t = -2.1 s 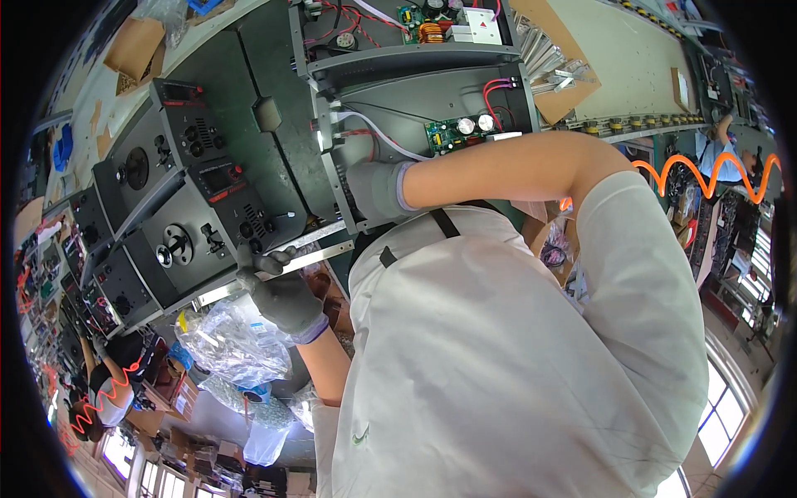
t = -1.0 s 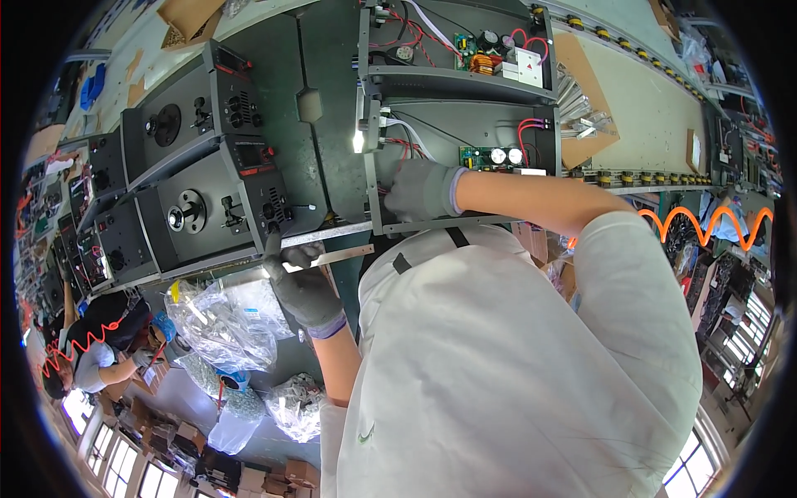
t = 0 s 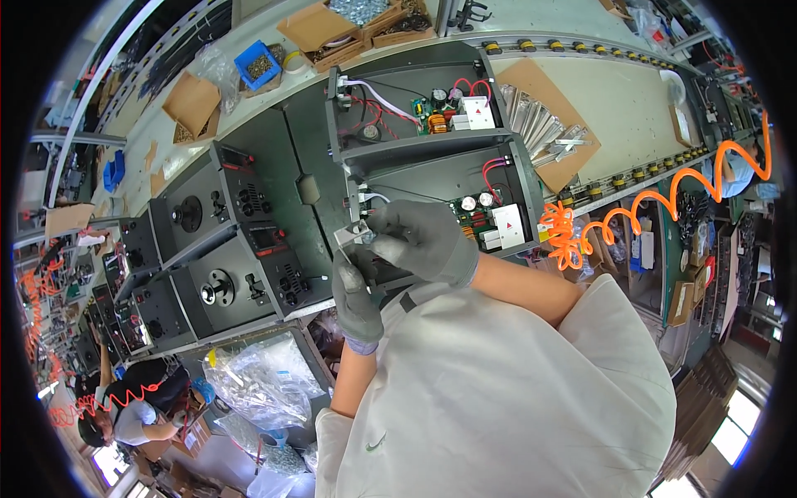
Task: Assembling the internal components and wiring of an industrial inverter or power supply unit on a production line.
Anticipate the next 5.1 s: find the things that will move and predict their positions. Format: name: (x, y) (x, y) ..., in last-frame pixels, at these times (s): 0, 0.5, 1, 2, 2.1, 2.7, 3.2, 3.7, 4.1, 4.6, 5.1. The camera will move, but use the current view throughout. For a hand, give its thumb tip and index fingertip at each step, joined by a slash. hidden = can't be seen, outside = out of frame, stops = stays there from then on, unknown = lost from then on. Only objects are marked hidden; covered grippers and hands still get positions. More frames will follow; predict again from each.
flat metal busbar strip with bent end: (350, 247) (358, 245) (374, 245) hidden hidden hidden hidden hidden hidden hidden hidden
left hand: (340, 271)/(364, 241) (366, 268)/(374, 240) (355, 270)/(322, 245) (395, 291)/(357, 252) (397, 291)/(358, 251) (405, 292)/(364, 253) stops
right hand: (380, 246)/(374, 227) (371, 243)/(353, 230) (378, 238)/(372, 228) (383, 277)/(379, 272) (383, 276)/(380, 271) (386, 288)/(386, 273) (384, 275)/(382, 270) (384, 284)/(383, 270) (379, 272)/(382, 268) (387, 284)/(384, 272) (382, 272)/(381, 266)

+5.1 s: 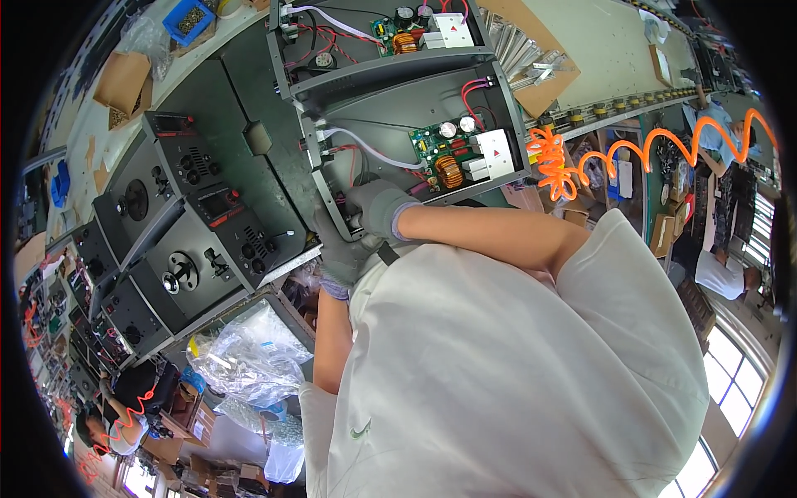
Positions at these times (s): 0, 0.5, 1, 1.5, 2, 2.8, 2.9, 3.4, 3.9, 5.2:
flat metal busbar strip with bent end: hidden hidden hidden hidden (281, 168) (259, 149) (259, 131) (253, 138) (276, 124) (261, 198)
open grey inverter chassis with circuit board: (413, 144) (413, 144) (413, 144) (413, 144) (416, 144) (427, 144) (434, 147) (429, 145) (441, 135) (441, 135)
left hand: (383, 237)/(330, 199) (370, 238)/(329, 201) (297, 155)/(283, 147) (310, 141)/(299, 136) (281, 198)/(281, 192) (267, 161)/(256, 152) (268, 147)/(259, 142) (253, 149)/(246, 148) (284, 142)/(276, 131) (278, 205)/(267, 209)
right hand: (354, 217)/(352, 210) (356, 226)/(357, 217) (352, 234)/(349, 220) (369, 237)/(351, 215) (406, 212)/(392, 174) (423, 200)/(408, 165) (426, 202)/(413, 167) (425, 199)/(415, 167) (426, 197)/(416, 172) (428, 191)/(423, 169)

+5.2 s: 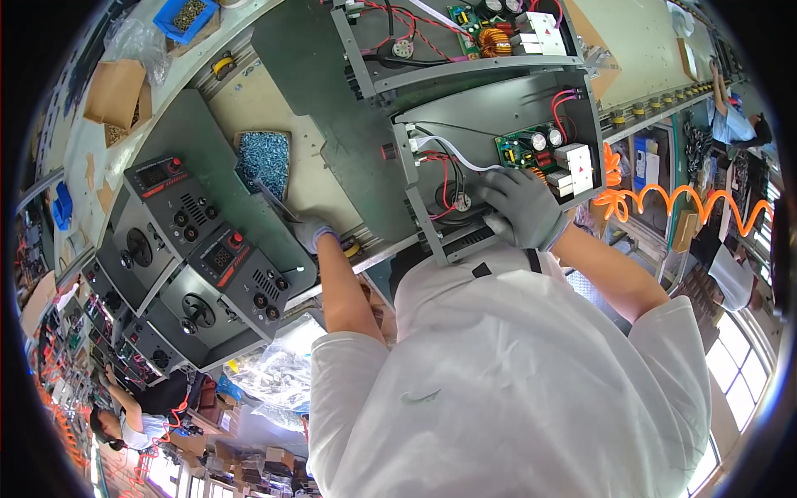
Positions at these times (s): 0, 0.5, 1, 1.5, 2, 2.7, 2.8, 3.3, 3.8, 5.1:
flat metal busbar strip with bent end: (281, 208) (341, 185) (313, 186) hidden hidden (389, 197) (394, 210) (455, 215) (496, 191) (457, 60)
small silver bolt: hidden hidden hidden hidden hidden (461, 228) (475, 242) (537, 181) (534, 134) hidden
left hand: (302, 215)/(289, 219) (348, 195)/(342, 194) (336, 208)/(319, 201) (337, 202)/(316, 194) (335, 194)/(318, 194) (438, 223)/(434, 213) (441, 237)/(438, 225) (447, 266)/(457, 232) (498, 242)/(484, 197) (403, 112)/(333, 99)
right hand: (489, 219)/(483, 193) (493, 214)/(487, 192) (486, 214)/(485, 194) (482, 211)/(484, 195) (472, 205)/(477, 193) (484, 248)/(464, 215) (484, 255)/(469, 223) (554, 214)/(542, 160) (541, 162)/(492, 158) (363, 87)/(365, 79)

